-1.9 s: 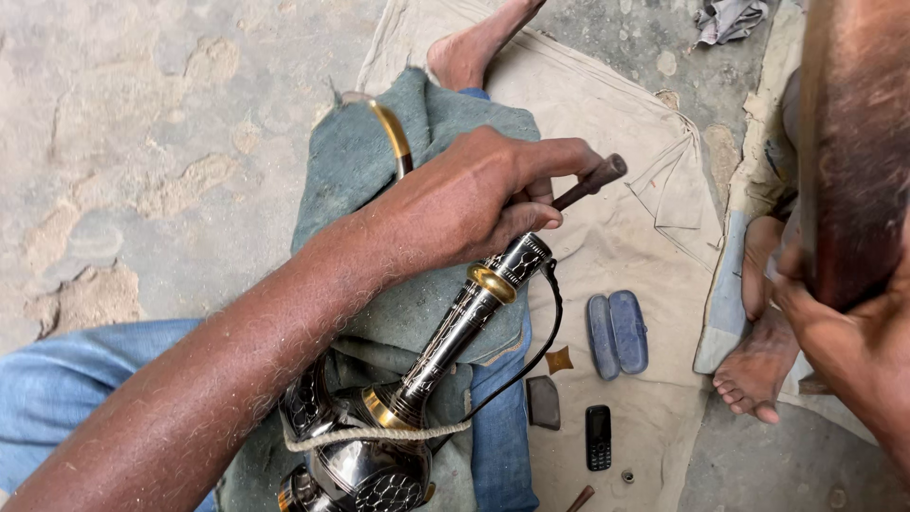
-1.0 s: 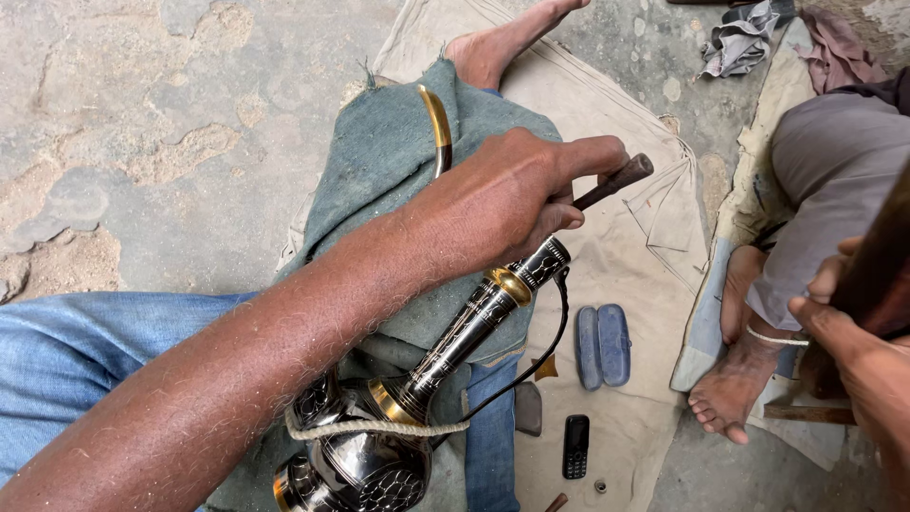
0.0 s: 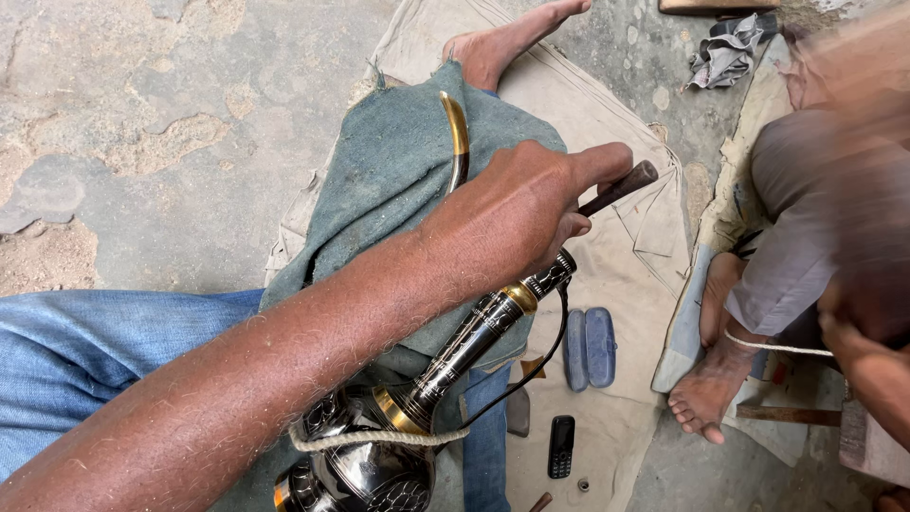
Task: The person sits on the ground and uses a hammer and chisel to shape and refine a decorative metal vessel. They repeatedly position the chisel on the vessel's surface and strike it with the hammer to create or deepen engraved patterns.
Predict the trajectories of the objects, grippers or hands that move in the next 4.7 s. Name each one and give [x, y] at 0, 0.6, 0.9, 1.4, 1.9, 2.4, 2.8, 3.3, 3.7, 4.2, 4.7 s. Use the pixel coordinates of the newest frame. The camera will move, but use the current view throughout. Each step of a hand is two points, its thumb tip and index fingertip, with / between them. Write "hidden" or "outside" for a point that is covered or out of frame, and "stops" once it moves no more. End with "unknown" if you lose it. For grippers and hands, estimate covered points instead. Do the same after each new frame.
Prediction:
dark metal chisel: [611, 193] [601, 174] [600, 166] [607, 174] [608, 181] [612, 196] [295, 265] [243, 360] [307, 387] [237, 433] [224, 355]
wooden stick mallet: [867, 199] [895, 203] [809, 211] [826, 191] [804, 202] [810, 221] [540, 402] [475, 456] stops
engraved black and gold metal ewer: [415, 401] [415, 401] [415, 401] [415, 401] [415, 401] [415, 401] [415, 401] [415, 401] [411, 398] [385, 427] [379, 422]
left hand: [585, 228]/[617, 168] [579, 213]/[603, 155] [582, 210]/[596, 143] [586, 221]/[611, 155] [586, 222]/[616, 159] [595, 221]/[637, 163] [335, 304]/[317, 249] [270, 366]/[281, 344] [341, 370]/[322, 354] [284, 401]/[280, 434] [237, 361]/[242, 354]
right hand: [818, 305]/[822, 304] [822, 324]/[841, 306] [832, 317]/[847, 264] [849, 300]/[863, 247] [840, 301]/[856, 241] [808, 327]/[850, 280] [514, 434]/[533, 398] [534, 501]/[555, 468] outside/[557, 487] outside/[549, 495] outside/[534, 489]

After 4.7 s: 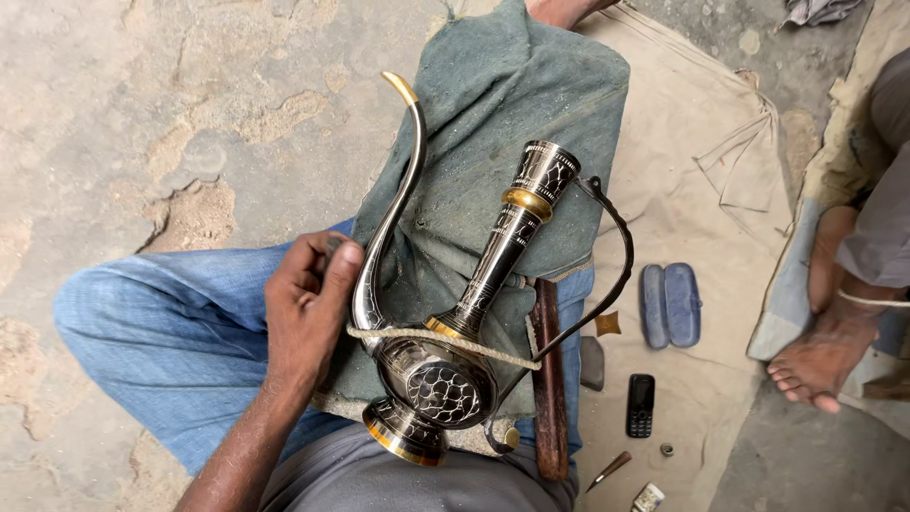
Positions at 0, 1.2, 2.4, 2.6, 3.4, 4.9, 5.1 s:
dark metal chisel: [336, 249] [561, 111] [551, 79] [611, 101] [651, 166] [604, 109] [588, 99]
wooden stick mallet: [549, 378] [679, 354] [703, 263] [662, 246] [867, 314] outside [822, 179]
left hand: [346, 252]/[349, 253] [551, 149]/[575, 93] [536, 128]/[556, 73] [581, 136]/[616, 82] [626, 142]/[691, 156] [577, 143]/[618, 97] [572, 138]/[606, 80]
right hand: [596, 458]/[612, 427] [614, 392]/[624, 337] [603, 289]/[632, 274] [602, 283]/[614, 264] [743, 363]/[770, 339] [899, 248]/outside outside

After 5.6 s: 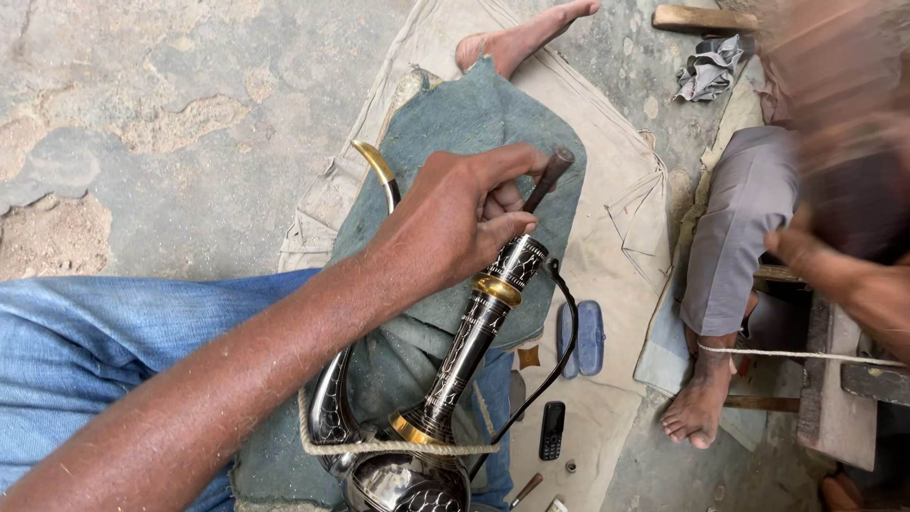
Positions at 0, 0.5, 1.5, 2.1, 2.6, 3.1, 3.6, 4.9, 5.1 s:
dark metal chisel: [543, 185] [515, 174] [596, 241] [594, 260] [581, 282] [570, 202] [573, 215] [520, 177] [554, 180]
wooden stick mallet: [839, 128] [697, 147] [756, 310] [744, 350] [806, 426] [841, 380] [830, 271] [722, 135] [880, 154]
left hand: [530, 224]/[541, 170] [519, 215]/[511, 165] [558, 264]/[615, 222] [558, 274]/[620, 252] [546, 271]/[591, 281] [548, 237]/[583, 189] [546, 253]/[589, 198] [526, 222]/[516, 173] [544, 228]/[551, 184]
right hand: [753, 265]/[759, 185] [750, 196]/[723, 111] [694, 390]/[720, 355] [730, 401]/[757, 356] [701, 400]/[745, 358] [737, 402]/[792, 351] [780, 353]/[810, 295] [776, 194]/[789, 114] [812, 204]/[833, 199]

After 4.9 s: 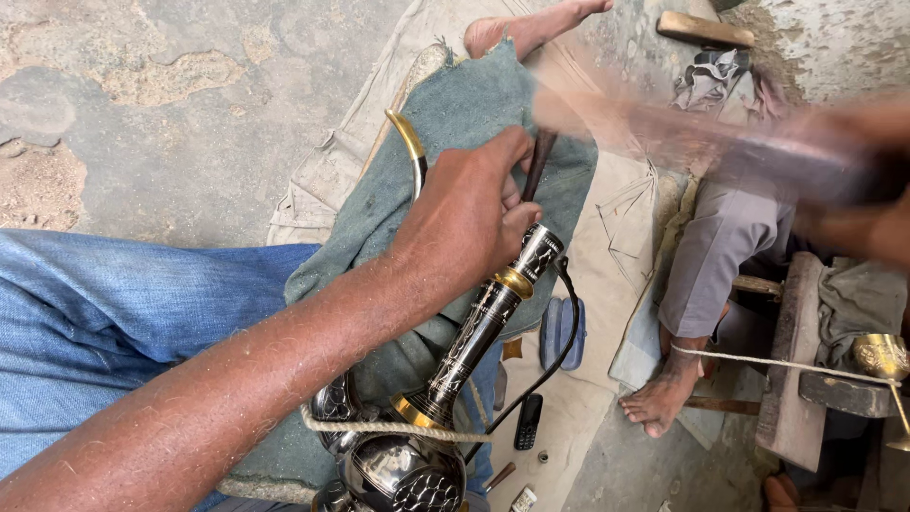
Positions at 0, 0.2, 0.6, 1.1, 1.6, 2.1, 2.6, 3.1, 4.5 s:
dark metal chisel: [536, 168] [571, 174] [597, 227] [592, 236] [584, 245] [592, 227] [584, 235] [427, 92] [504, 369]
wooden stick mallet: [725, 145] [864, 178] [795, 272] [736, 310] [723, 347] [760, 298] [746, 303] [677, 381] [599, 407]
left hand: [538, 214]/[533, 163] [557, 220]/[568, 177] [570, 255]/[616, 216] [568, 263]/[602, 233] [576, 255]/[599, 246] [564, 253]/[603, 215] [561, 261]/[595, 223] [439, 168]/[438, 112] [481, 394]/[511, 362]
right hand: [771, 206]/[789, 131] [799, 220]/[815, 217] [733, 358]/[739, 314] [748, 380]/[776, 358] [729, 393]/[755, 362] [744, 387]/[748, 358] [851, 331]/[797, 328] [618, 398]/[644, 381] [548, 457]/[569, 409]

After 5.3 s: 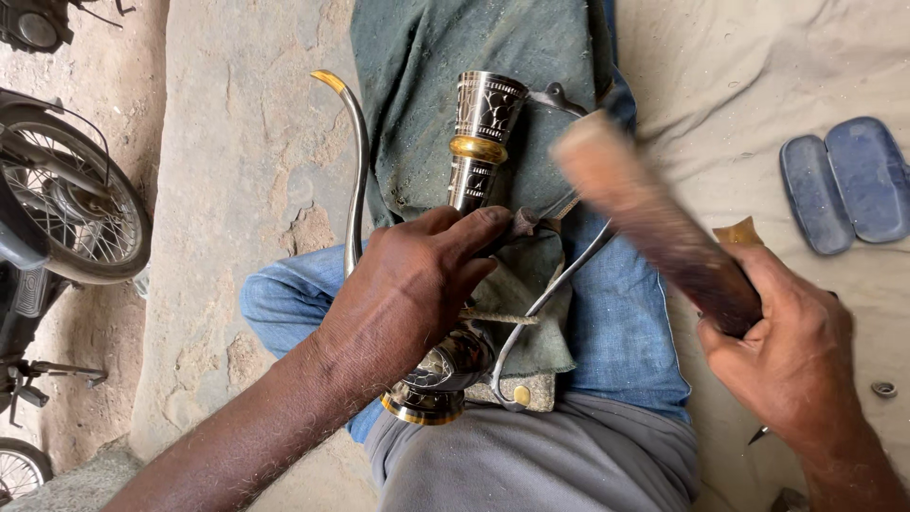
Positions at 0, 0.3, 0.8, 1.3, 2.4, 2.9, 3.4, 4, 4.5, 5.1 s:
dark metal chisel: [508, 230] [508, 230] [511, 230] [508, 230] [494, 224] [485, 220] [478, 215] [465, 208] [464, 203] [464, 199]
wooden stick mallet: [661, 230] [673, 221] [649, 246] [664, 191] [672, 152] [609, 158] [731, 113] [752, 93] [781, 129] outside
left hand: [493, 267]/[508, 218] [488, 268]/[504, 216] [493, 266]/[507, 216] [490, 267]/[506, 213] [474, 268]/[497, 204] [473, 264]/[488, 197] [462, 266]/[475, 198] [459, 258]/[466, 186] stops
right hand: [699, 310]/[717, 255] [700, 307]/[707, 260] [712, 307]/[716, 254] [679, 282]/[694, 230] [682, 262]/[679, 217] [664, 224]/[668, 177] [691, 232]/[694, 189] [735, 222]/[744, 157] [859, 231]/[823, 208] outside

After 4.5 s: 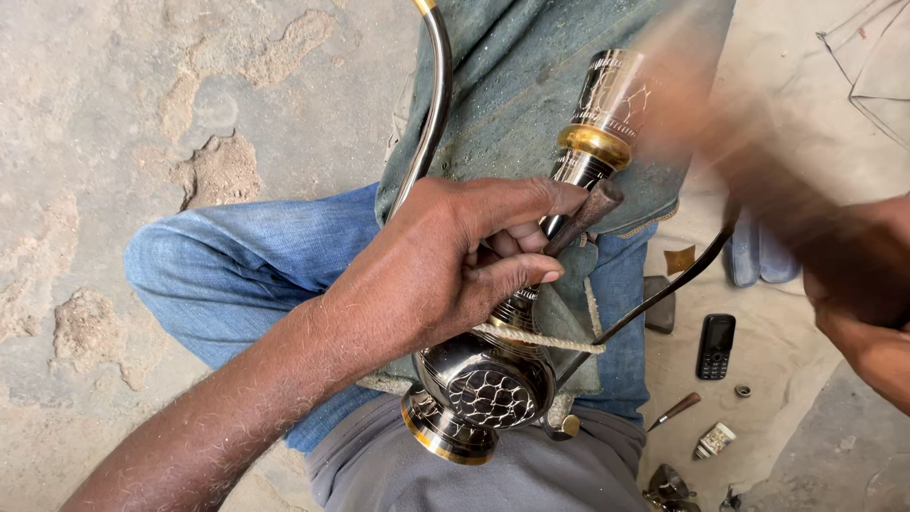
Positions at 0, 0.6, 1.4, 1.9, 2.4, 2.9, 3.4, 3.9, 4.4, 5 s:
dark metal chisel: [580, 219] [575, 212] [581, 216] [578, 215] [661, 253] [624, 240] [625, 244] [632, 244] [627, 246] [626, 239]
wooden stick mallet: [775, 192] outside outside [897, 231] [769, 302] [721, 312] [682, 277] [653, 284] [707, 268] [706, 249]
left hand: [556, 277]/[589, 198] [554, 274]/[583, 191] [555, 273]/[588, 187] [555, 274]/[583, 188] [625, 274]/[674, 233] [578, 249]/[621, 220] [577, 252]/[626, 223] [581, 245]/[636, 220] [575, 252]/[626, 222] [593, 262]/[619, 213]
right hand: [814, 291]/[791, 267] [839, 263]/[854, 258] [854, 280]/[870, 284] [859, 261]/[891, 249] [690, 335]/[727, 289] [642, 367]/[674, 319] [658, 359]/[685, 321] [662, 362]/[683, 319] [667, 359]/[692, 307] [668, 342]/[695, 294]

